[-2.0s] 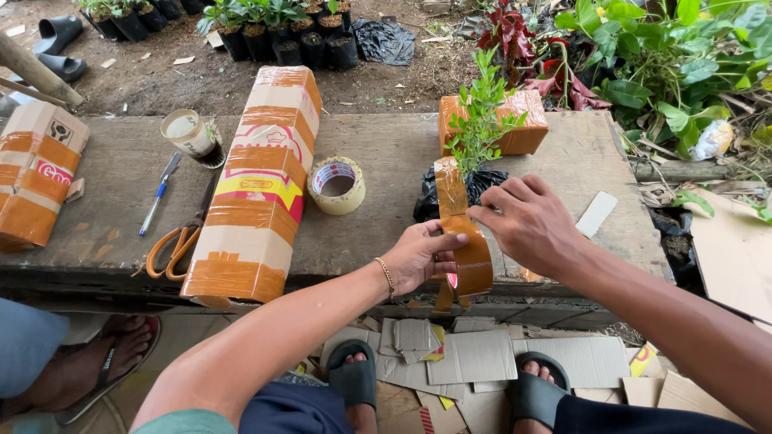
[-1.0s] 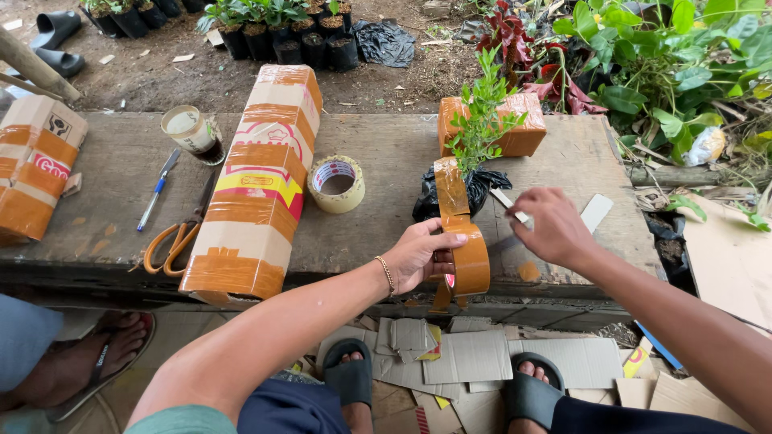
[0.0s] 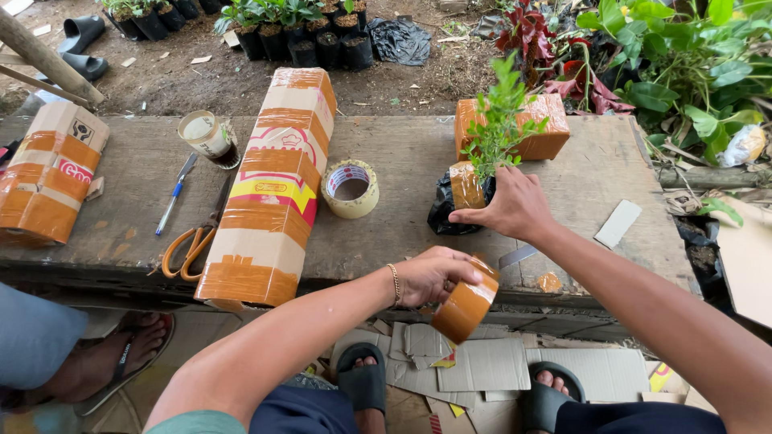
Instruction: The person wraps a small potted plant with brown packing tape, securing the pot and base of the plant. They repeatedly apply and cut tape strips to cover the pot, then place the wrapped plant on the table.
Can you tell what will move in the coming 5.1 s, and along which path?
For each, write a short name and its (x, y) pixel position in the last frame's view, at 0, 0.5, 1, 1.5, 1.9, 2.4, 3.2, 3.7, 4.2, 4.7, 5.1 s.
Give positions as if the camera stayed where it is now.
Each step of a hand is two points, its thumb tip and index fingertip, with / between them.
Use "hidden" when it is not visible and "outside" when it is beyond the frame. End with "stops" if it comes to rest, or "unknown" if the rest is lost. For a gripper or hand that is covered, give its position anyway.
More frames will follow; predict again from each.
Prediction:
brown packing tape roll: (464, 301) (470, 295) (468, 285) (467, 275) (489, 249) (514, 239) (524, 229) (558, 216) (548, 216) (540, 210) (561, 212)
left hand: (479, 276)/(485, 274) (477, 268)/(485, 260) (471, 261)/(475, 255) (465, 251)/(468, 241) (488, 242)/(487, 207) (461, 209)/(465, 222) (466, 219)/(473, 224) (452, 209)/(454, 216) (441, 208)/(443, 215) (445, 206)/(440, 213) (444, 202)/(437, 209)
right hand: (453, 223)/(496, 180) (441, 204)/(499, 163) (482, 222)/(504, 193) (471, 233)/(513, 198) (530, 243)/(520, 237) (532, 275)/(533, 242) (554, 218)/(530, 213) (542, 203)/(563, 212) (541, 201)/(547, 198) (526, 205)/(538, 202) (538, 206)/(560, 205)

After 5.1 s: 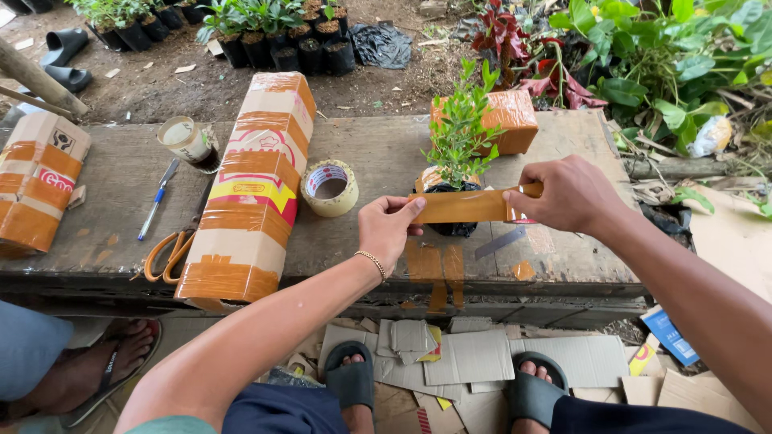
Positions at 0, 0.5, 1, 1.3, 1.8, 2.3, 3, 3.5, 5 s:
brown packing tape roll: (533, 204) (531, 201) (528, 195) (528, 193) (520, 192) (519, 193) (518, 197) (517, 197) (470, 240)
left hand: (420, 198)/(415, 205) (419, 198)/(413, 206) (416, 195)/(411, 201) (415, 192)/(410, 199) (420, 187)/(408, 199) (418, 182)/(409, 196) (420, 188)/(422, 201) (416, 190)/(420, 205) (447, 191)/(444, 150)
right hand: (510, 199)/(532, 197) (509, 197)/(531, 195) (504, 189)/(525, 186) (504, 187)/(524, 183) (486, 187)/(521, 187) (484, 184)/(517, 188) (476, 189)/(514, 194) (475, 190)/(512, 193) (463, 214)/(459, 221)

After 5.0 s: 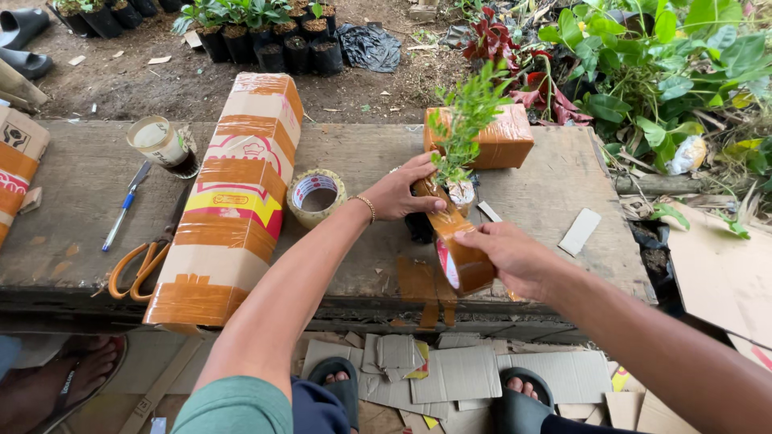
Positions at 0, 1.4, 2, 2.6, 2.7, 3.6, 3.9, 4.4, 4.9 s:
brown packing tape roll: (466, 260) (452, 277) (452, 275) (453, 277) (453, 275) (451, 275) stops
thin metal cutter blade: (503, 267) (503, 267) (498, 274) (476, 223) (460, 227) (445, 235) (471, 237) (478, 250) (479, 254)
left hand: (443, 209)/(439, 165) (463, 236)/(427, 142) (435, 242)/(440, 251) (449, 257)/(442, 241) stops
right hand: (460, 233)/(454, 239) (448, 246)/(443, 269) (512, 270)/(506, 260) (503, 223)/(496, 214) (491, 223)/(478, 216) (473, 236)/(459, 226) (486, 228)/(481, 222) (490, 242)/(492, 236) (428, 221)/(475, 154)

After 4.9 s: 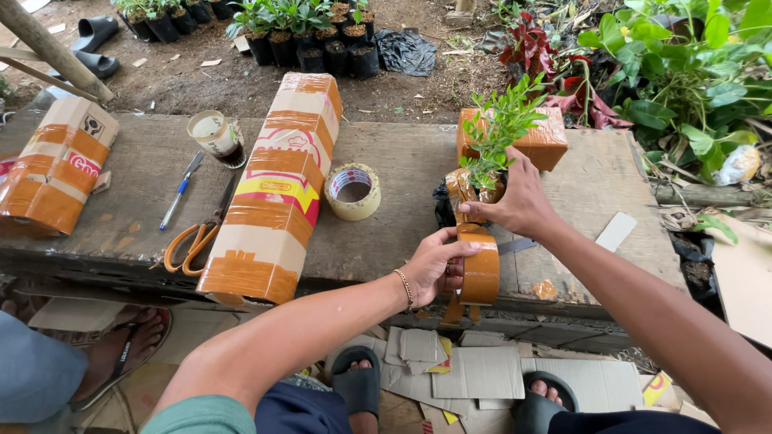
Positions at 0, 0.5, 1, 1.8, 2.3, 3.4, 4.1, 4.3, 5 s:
brown packing tape roll: (478, 268) (475, 284) (478, 290) (507, 256) (523, 260) (560, 241) (564, 228) (560, 226) (555, 221)
left hand: (477, 244)/(473, 234) (480, 264)/(482, 254) (479, 284)/(482, 254) (479, 238)/(484, 239) (479, 233)/(476, 245) (455, 217)/(454, 226) (460, 221)/(447, 233) (460, 213)/(446, 229) (456, 209)/(441, 226)
right hand: (461, 212)/(511, 147) (455, 223)/(485, 181) (456, 235)/(493, 198) (507, 295)/(531, 244) (531, 292)/(531, 245) (556, 208)/(557, 229) (545, 224)/(567, 217) (544, 211)/(564, 212) (539, 205)/(559, 209)

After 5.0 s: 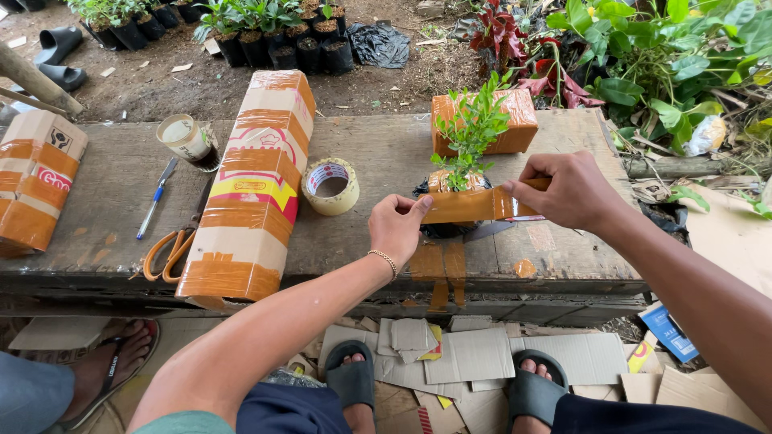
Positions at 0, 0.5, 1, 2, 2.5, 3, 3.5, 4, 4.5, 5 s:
brown packing tape roll: (525, 200) (527, 201) (523, 195) (523, 193) (520, 194) (519, 196) (523, 197) (513, 217) (464, 229) (457, 236)
left hand: (430, 196)/(417, 214) (430, 197)/(417, 216) (428, 192)/(413, 209) (432, 185)/(414, 207) (432, 188)/(419, 211) (426, 194)/(418, 225) (400, 195)/(385, 181) (476, 201)/(429, 161) (460, 179)/(439, 146) (462, 193)/(446, 152)
right hand: (509, 186)/(528, 188) (511, 187)/(529, 188) (507, 180)/(524, 183) (508, 177)/(521, 180) (506, 178)/(517, 180) (502, 178)/(515, 180) (505, 181)/(520, 184) (499, 192)/(505, 209) (456, 225)/(455, 229) (453, 218)/(447, 228)

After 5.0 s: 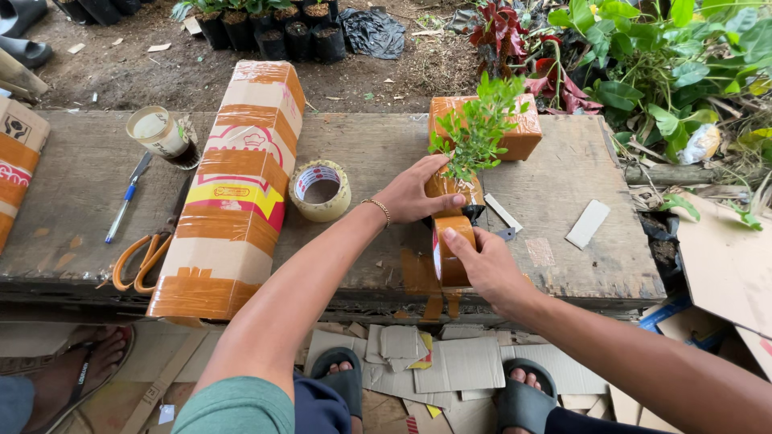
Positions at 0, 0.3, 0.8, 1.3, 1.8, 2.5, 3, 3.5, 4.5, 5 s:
brown packing tape roll: (454, 250) (453, 263) (449, 258) (456, 262) (452, 262) (450, 264) (454, 263) (453, 266) (450, 264) (445, 303)
thin metal cutter blade: (502, 236) (502, 236) (502, 236) (497, 248) (492, 253) (448, 223) (446, 224) (449, 224) (501, 252) hidden
left hand: (460, 203)/(443, 159) (461, 209)/(448, 157) (437, 181)/(409, 180) (446, 231)/(445, 231) (446, 255)/(446, 227) (444, 254)/(444, 229) (446, 251)/(447, 229) (447, 254)/(449, 232) (444, 253)/(442, 228) (448, 289)/(463, 268)
right hand: (450, 232)/(442, 241) (452, 233)/(443, 250) (451, 242)/(444, 250) (507, 246)/(496, 232) (512, 255)/(513, 243) (485, 231)/(460, 216) (482, 233)/(459, 215) (481, 242)/(462, 220) (437, 215)/(457, 160) (423, 217)/(448, 177)

